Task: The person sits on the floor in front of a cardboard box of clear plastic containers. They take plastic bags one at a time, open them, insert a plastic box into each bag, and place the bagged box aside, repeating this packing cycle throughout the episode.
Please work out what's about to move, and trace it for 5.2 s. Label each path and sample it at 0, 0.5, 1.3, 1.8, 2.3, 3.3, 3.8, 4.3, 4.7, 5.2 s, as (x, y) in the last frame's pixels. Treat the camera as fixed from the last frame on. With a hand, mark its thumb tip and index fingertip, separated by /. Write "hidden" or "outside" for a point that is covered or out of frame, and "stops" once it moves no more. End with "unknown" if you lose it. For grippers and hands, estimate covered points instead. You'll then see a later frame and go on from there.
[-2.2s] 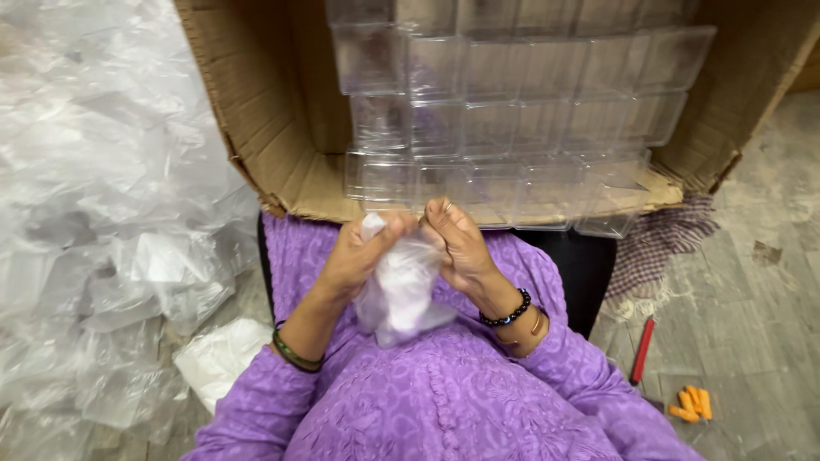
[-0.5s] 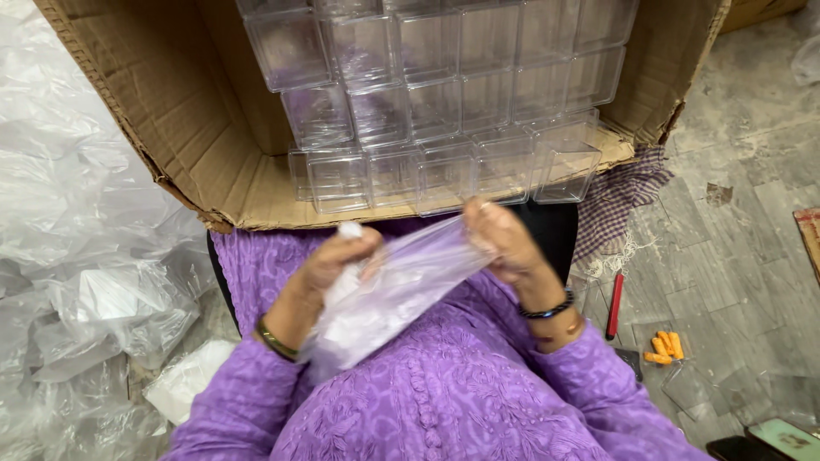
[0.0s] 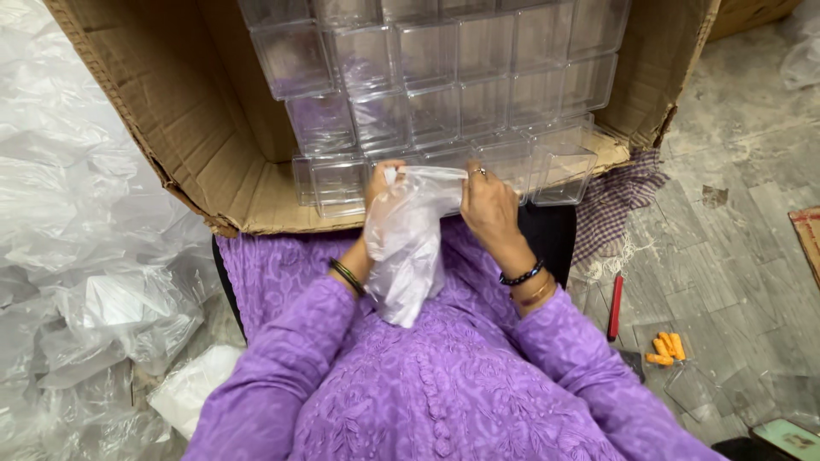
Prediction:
bunch of folded plastic bags: (404, 282) (403, 277) (356, 322) (60, 243) (278, 264) (371, 278) (472, 255) (454, 272) (439, 280) (272, 347)
clear plastic bag: (410, 218) (422, 220) (399, 274) (48, 206) hidden hidden hidden hidden hidden hidden
clear plastic bag: hidden hidden hidden hidden (285, 290) (417, 251) (513, 218) (527, 245) (515, 266) (298, 266)
clear plastic box: (438, 182) (438, 188) (376, 278) (58, 199) hidden hidden hidden hidden hidden hidden
clear plastic box: (562, 177) (562, 177) (562, 177) (562, 177) (562, 177) (562, 177) (554, 180) (544, 236) (524, 263) (317, 258)
left hand: (409, 175)/(406, 167) (407, 181)/(411, 175) (366, 272)/(382, 262) (13, 131)/(53, 154) (284, 185)/(253, 155) (418, 246)/(419, 254) (530, 176)/(531, 165) (520, 225)/(520, 202) (515, 262)/(513, 260) (255, 292)/(290, 259)
right hand: (467, 181)/(469, 165) (473, 172)/(470, 170) (362, 253)/(363, 252) (382, 239)/(388, 240) (299, 222)/(297, 183) (490, 222)/(487, 220) (583, 164)/(570, 169) (597, 245)/(592, 255) (559, 249)/(552, 245) (461, 196)/(496, 171)

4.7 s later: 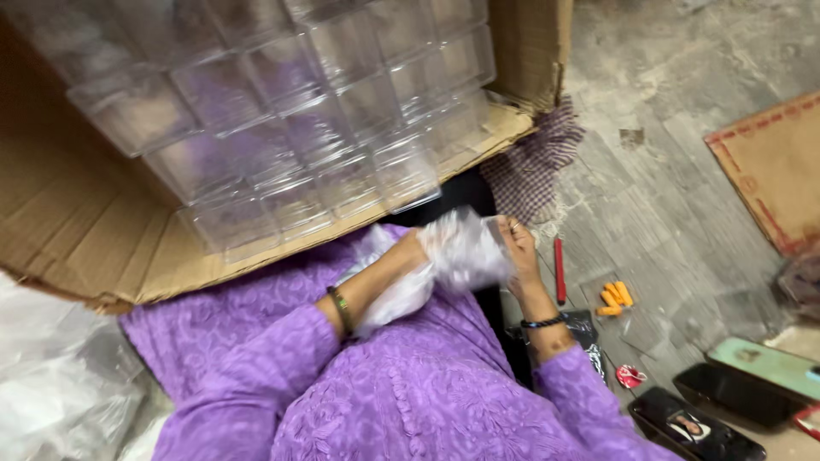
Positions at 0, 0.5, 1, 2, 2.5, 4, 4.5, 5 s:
bunch of folded plastic bags: (391, 284) (209, 411) outside (276, 326) (293, 327) (133, 363) (81, 299) (199, 327)
clear plastic bag: (461, 252) (220, 318) outside hidden hidden hidden hidden hidden
clear plastic bag: hidden hidden hidden (275, 304) (293, 308) (2, 258) hidden hidden
clear plastic box: (464, 250) (222, 314) outside hidden hidden hidden hidden hidden
clear plastic box: hidden hidden (241, 227) (241, 227) (241, 227) outside hidden hidden
left hand: (459, 249)/(459, 246) (174, 361)/(213, 313) outside (256, 262)/(244, 266) (274, 262)/(292, 265) (60, 318)/outside outside (201, 275)/(194, 251)
right hand: (498, 225)/(491, 223) (382, 200)/(407, 168) (316, 235)/(332, 170) (289, 239)/(286, 237) (306, 239)/(310, 246) (279, 253)/(290, 253) (290, 237)/(299, 237) (232, 255)/(225, 249)

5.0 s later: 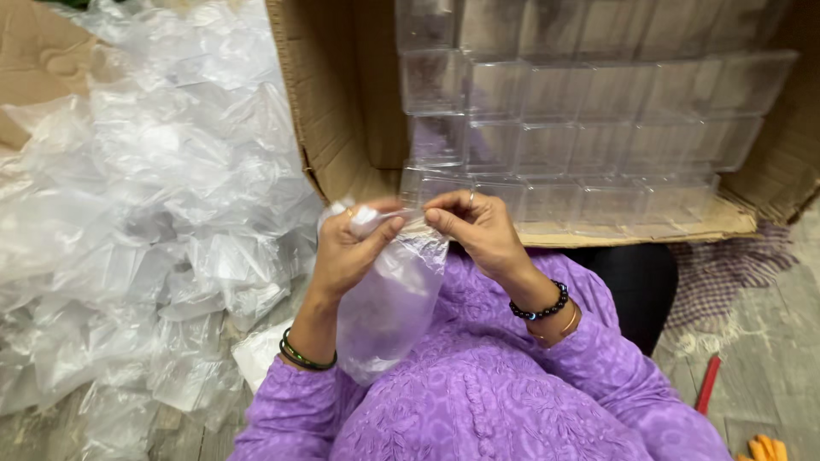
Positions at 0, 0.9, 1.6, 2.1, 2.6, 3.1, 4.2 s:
bunch of folded plastic bags: (378, 262) (403, 309) (404, 280) (356, 360) (346, 409) (264, 320) (429, 288)
clear plastic bag: (388, 295) (408, 302) (418, 224) (359, 307) (408, 320) (234, 249) hidden
clear plastic box: (442, 195) (442, 195) (436, 202) (360, 287) (403, 313) (217, 245) (196, 237)
left hand: (402, 223)/(402, 202) (424, 237)/(429, 256) (416, 178)/(418, 174) (329, 269)/(344, 272) (379, 313)/(390, 328) (217, 240)/(219, 262) (427, 230)/(411, 225)
right hand: (431, 219)/(426, 212) (448, 239)/(443, 245) (467, 193)/(469, 186) (391, 251)/(391, 259) (371, 281)/(367, 278) (387, 269)/(385, 254) (453, 217)/(450, 213)

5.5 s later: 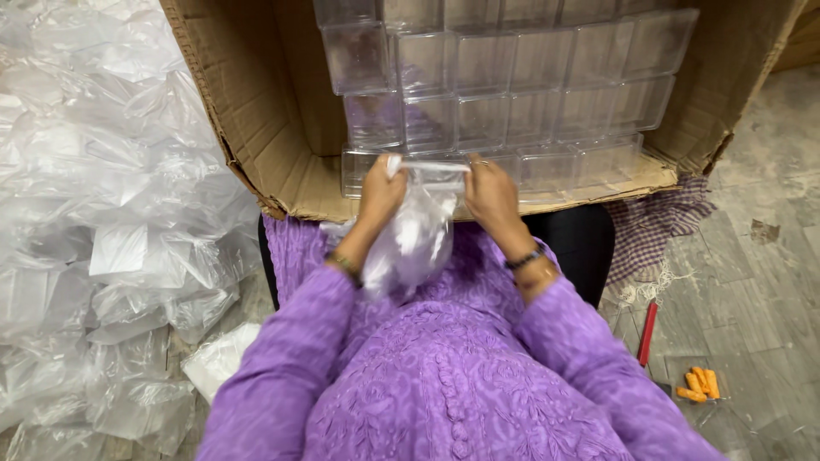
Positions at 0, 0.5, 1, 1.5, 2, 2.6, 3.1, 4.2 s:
bunch of folded plastic bags: (391, 256) (372, 279) (292, 374) (218, 311) (287, 264) (354, 245) (346, 230) (382, 257)
clear plastic bag: (416, 218) (389, 240) (333, 318) (162, 260) hidden hidden hidden hidden
clear plastic bag: hidden hidden hidden hidden hidden (373, 257) (362, 275) (371, 327)
clear plastic box: (433, 182) (404, 208) (331, 294) (140, 253) hidden hidden hidden hidden
left hand: (402, 169)/(401, 161) (366, 184)/(369, 199) (300, 284)/(317, 287) (118, 257)/(150, 260) (226, 230)/(240, 203) (328, 214)/(348, 165) (315, 189)/(323, 156) (399, 215)/(397, 231)
right hand: (467, 175)/(467, 158) (443, 188)/(443, 194) (330, 256)/(333, 259) (347, 253)/(347, 239) (310, 243)/(300, 215) (381, 220)/(370, 203) (391, 245)/(392, 238) (423, 212)/(420, 212)

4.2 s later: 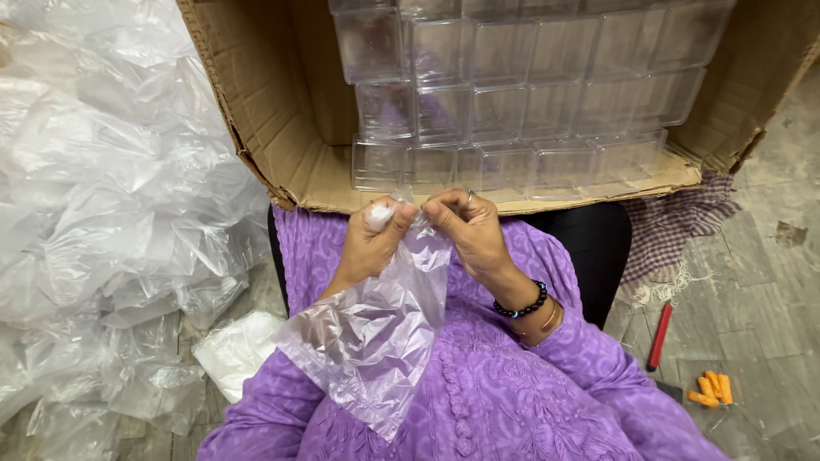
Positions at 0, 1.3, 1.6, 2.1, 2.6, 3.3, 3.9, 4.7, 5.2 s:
bunch of folded plastic bags: (391, 250) (404, 263) (406, 255) (407, 258) (407, 248) (421, 260) (448, 246) (372, 316) (384, 269)
clear plastic bag: (378, 320) (378, 314) (378, 312) (373, 315) (402, 310) (439, 249) (482, 184) (432, 277) hidden
clear plastic box: (506, 173) (506, 173) (506, 173) (506, 173) (506, 173) (506, 173) (500, 178) (446, 270) hidden
left hand: (410, 208)/(407, 224) (418, 211)/(409, 232) (415, 213)/(411, 216) (420, 211)/(419, 215) (423, 220)/(432, 226) (441, 203)/(445, 197) (469, 166)/(468, 162) (406, 259)/(423, 258) (140, 225)/(146, 224)
right hand: (434, 205)/(430, 206) (441, 211)/(442, 216) (436, 211)/(433, 225) (441, 212)/(438, 230) (459, 203)/(448, 215) (532, 199)/(520, 210) (526, 168)/(525, 156) (428, 206)/(426, 204) (609, 174)/(614, 180)

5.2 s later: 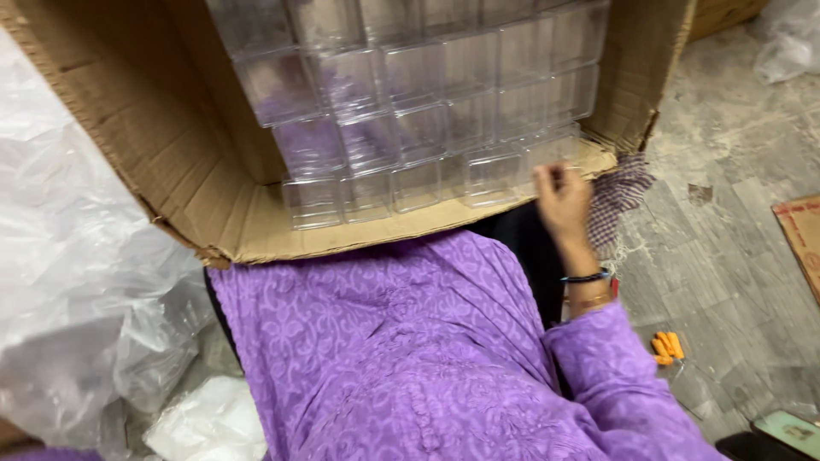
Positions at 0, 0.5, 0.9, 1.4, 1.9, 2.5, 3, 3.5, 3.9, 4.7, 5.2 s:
bunch of folded plastic bags: (344, 301) (348, 252) (356, 240) (343, 258) (343, 260) (381, 294) (383, 297) (346, 271) (356, 300) (190, 294) (179, 272)
clear plastic bag: hidden hidden hidden hidden (357, 284) (362, 303) (366, 292) (360, 218) (348, 231) (155, 244) hidden
clear plastic box: hidden hidden hidden (373, 201) (373, 201) (373, 201) (373, 201) (368, 202) (360, 223) (171, 244) hidden
left hand: (56, 312)/(64, 308) (421, 209)/(411, 201) (435, 207)/(415, 198) (313, 196)/(328, 177) (345, 209)/(333, 198) (367, 234)/(354, 234) (366, 244)/(375, 250) (338, 185)/(333, 174) (335, 222)/(337, 213) (56, 242)/(74, 231) (81, 232)/(110, 203)
right hand: (539, 168)/(545, 172) (548, 152)/(578, 132) (498, 177)/(530, 145) (417, 200)/(425, 168) (360, 230)/(358, 219) (389, 224)/(384, 225) (398, 227)/(395, 233) (399, 185)/(396, 171) (392, 202)/(391, 214) (349, 241)/(355, 243) (327, 239)/(326, 224)

